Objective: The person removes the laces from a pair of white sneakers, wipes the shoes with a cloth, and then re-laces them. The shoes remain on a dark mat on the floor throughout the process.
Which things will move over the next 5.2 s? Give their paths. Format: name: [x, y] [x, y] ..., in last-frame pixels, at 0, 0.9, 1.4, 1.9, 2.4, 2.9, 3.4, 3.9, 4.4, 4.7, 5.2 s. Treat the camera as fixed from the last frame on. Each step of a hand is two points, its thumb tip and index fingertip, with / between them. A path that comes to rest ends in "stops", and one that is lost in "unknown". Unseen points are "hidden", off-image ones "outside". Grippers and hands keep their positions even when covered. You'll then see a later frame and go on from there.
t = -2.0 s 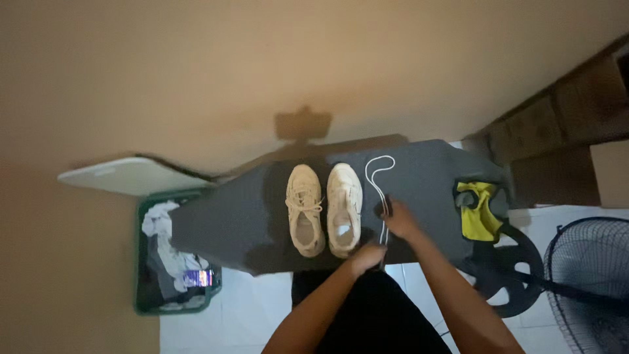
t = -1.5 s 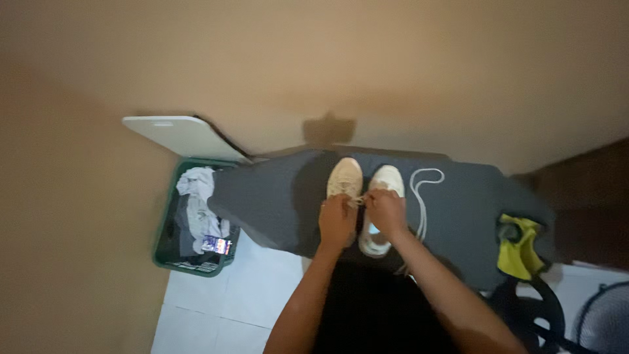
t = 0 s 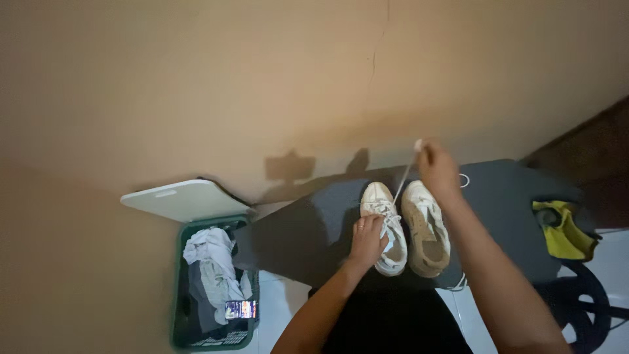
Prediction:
white shoelace: [395, 200] [367, 217] [378, 212] [378, 216] [364, 219] [361, 220] [377, 209] [372, 207] [372, 210] [376, 211] [386, 212]
left hand: [386, 236]/[382, 218] [346, 216]/[339, 206] [375, 233]/[382, 230] [368, 232]/[376, 230] [333, 205]/[334, 215] [329, 210]/[333, 216] [373, 227]/[366, 214] [368, 225]/[368, 214] stops
right hand: [418, 152]/[418, 152] [397, 219]/[414, 209] [393, 227]/[405, 213] [392, 224]/[397, 220] [390, 226]/[400, 223] [395, 223]/[400, 215] [396, 210]/[400, 207] [379, 226]/[379, 213] [381, 215]/[380, 206] [382, 217]/[382, 205] [419, 180]/[425, 170]

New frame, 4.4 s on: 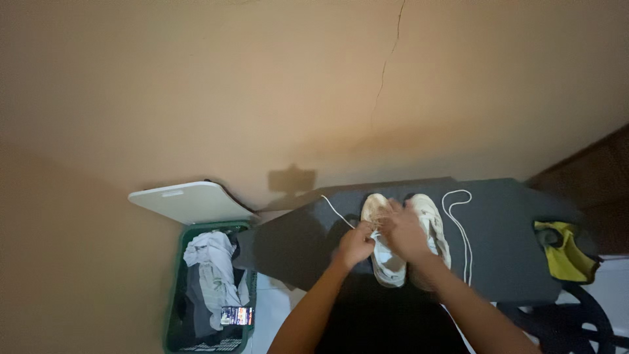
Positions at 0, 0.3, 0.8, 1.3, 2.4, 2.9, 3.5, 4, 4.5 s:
white shoelace: [375, 224] [380, 225] [390, 226] [382, 225] [381, 228] [359, 234] [371, 227] [384, 229] [372, 225]
left hand: [370, 239]/[371, 226] [370, 241]/[373, 227] [371, 240]/[375, 226] [379, 249]/[381, 234] [384, 239]/[381, 236] [321, 210]/[327, 213] [369, 242]/[364, 244] [369, 243]/[365, 241] [367, 241]/[361, 237]
right hand: [384, 229]/[383, 220] [386, 231]/[386, 219] [424, 196]/[430, 186] [386, 244]/[395, 237] [391, 238]/[395, 241] [389, 235]/[392, 223] [386, 232]/[387, 234] [421, 210]/[420, 207] [389, 228]/[388, 212]

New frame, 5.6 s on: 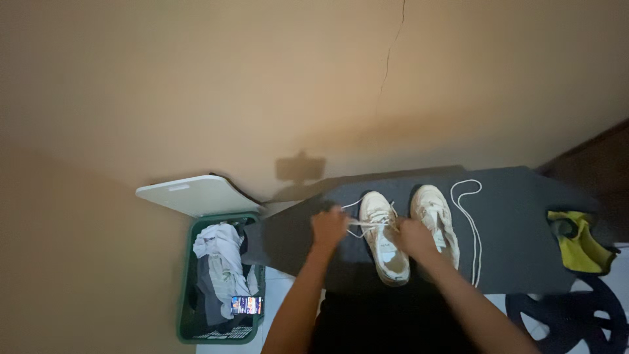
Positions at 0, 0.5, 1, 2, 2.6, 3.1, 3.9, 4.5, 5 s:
white shoelace: [366, 223] [381, 222] [372, 227] [372, 219] [386, 215] [382, 216] [385, 220] [389, 216] [371, 214]
left hand: [347, 218]/[343, 220] [384, 234]/[384, 231] [364, 227]/[363, 224] [373, 239]/[362, 220] [366, 232]/[365, 219] [366, 235]/[367, 220] [375, 213]/[374, 212] [383, 217]/[384, 214] [353, 204]/[351, 206]
right hand: [387, 232]/[398, 229] [386, 234]/[399, 230] [387, 233]/[396, 231] [376, 237]/[375, 225] [409, 197]/[411, 199] [395, 210]/[395, 202] [383, 227]/[389, 223] [387, 228]/[392, 224] [390, 229]/[397, 224]

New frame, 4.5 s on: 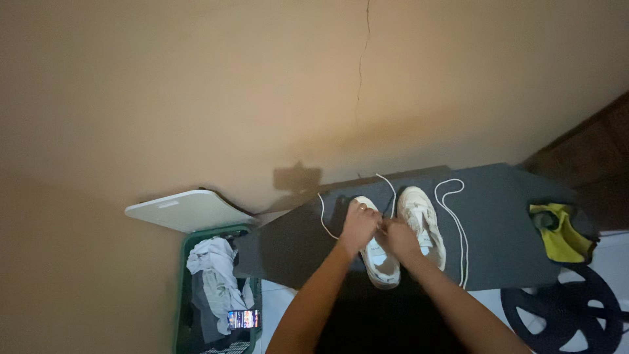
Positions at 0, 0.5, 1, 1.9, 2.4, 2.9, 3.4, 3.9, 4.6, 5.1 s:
white shoelace: [379, 221] [362, 220] [341, 224] [326, 242] [347, 228] [342, 230] [358, 228] [344, 230] [339, 235] [337, 235]
left hand: [373, 223]/[374, 219] [344, 211]/[343, 213] [369, 220]/[373, 216] [368, 241]/[354, 236] [378, 244]/[367, 238] [383, 248]/[366, 235] [379, 249]/[364, 241] [378, 248]/[362, 239] [383, 246]/[367, 218] [385, 243]/[371, 219]
right hand: [377, 233]/[382, 229] [380, 234]/[387, 229] [378, 233]/[384, 230] [371, 228]/[370, 225] [384, 206]/[387, 219] [389, 249]/[380, 227] [415, 206]/[418, 203] [379, 219]/[380, 213] [412, 219]/[416, 216] [383, 221]/[387, 216]

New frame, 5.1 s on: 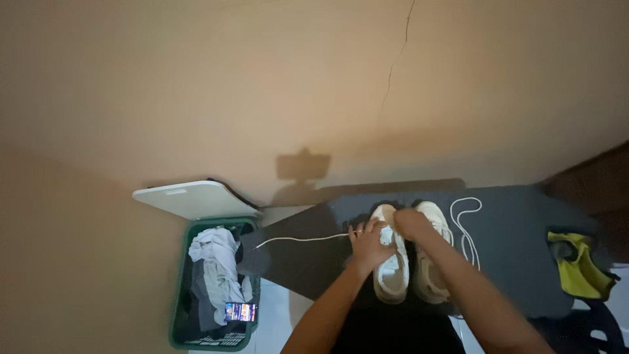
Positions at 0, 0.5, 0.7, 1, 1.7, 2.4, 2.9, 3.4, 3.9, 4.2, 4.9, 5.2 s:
white shoelace: [346, 235] [425, 187] [432, 166] [390, 205] [401, 155] [394, 210] [425, 198] [409, 199] [403, 200] [404, 201] [454, 204] [465, 248]
left hand: [396, 249]/[384, 223] [393, 247]/[384, 223] [395, 240]/[387, 220] [394, 230]/[393, 227] [388, 227]/[389, 227] [391, 225]/[391, 220] [389, 226]/[391, 220] [388, 225]/[390, 218] [388, 226]/[390, 222] [392, 231]/[393, 223] [426, 209]/[447, 219] [454, 212]/[466, 214]
right hand: [394, 225]/[399, 221] [475, 141]/[481, 135] [477, 121]/[468, 128] [393, 190]/[402, 190] [430, 157]/[432, 160] [396, 218]/[399, 222] [444, 182]/[439, 182] [398, 215]/[399, 220] [395, 223]/[401, 220] [395, 226]/[403, 223] [465, 215]/[456, 219] [469, 272]/[459, 277]

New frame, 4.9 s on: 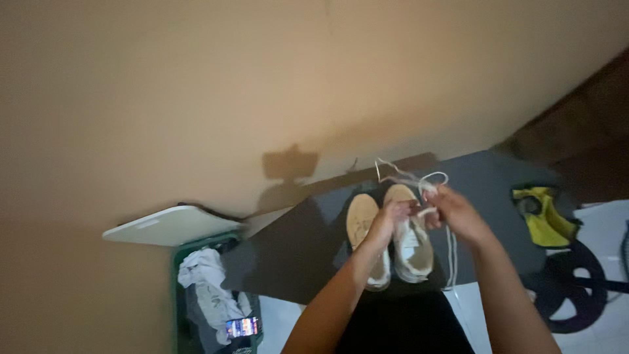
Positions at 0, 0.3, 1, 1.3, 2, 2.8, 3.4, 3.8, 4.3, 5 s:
white shoelace: [419, 187] [436, 228] [464, 231] [447, 231] [447, 190] [447, 190] [447, 190] [447, 190] [447, 190] hidden
white sneaker: [410, 235] [410, 235] [410, 235] [410, 235] [410, 235] [410, 235] [407, 230] [406, 234] [413, 231] [421, 208]
yellow and gray cloth: [544, 216] [544, 216] [544, 216] [544, 216] [554, 211] [566, 189] [440, 204] [420, 218] [434, 217] [453, 202]
left hand: [395, 196]/[416, 202] [421, 194]/[434, 194] [466, 260]/[473, 266] [460, 279]/[458, 278] [506, 237]/[498, 225] [511, 204]/[502, 188] [401, 233]/[407, 228] [391, 249]/[405, 238] [401, 234]/[411, 222] [446, 228]/[450, 242]
right hand: [430, 196]/[423, 201] [444, 250]/[436, 256] [462, 217]/[451, 222] [441, 193]/[435, 196] [533, 229]/[548, 212] [563, 194]/[565, 187] [445, 189]/[439, 176] [411, 217]/[417, 198] [432, 208]/[424, 199] [415, 221]/[411, 216]

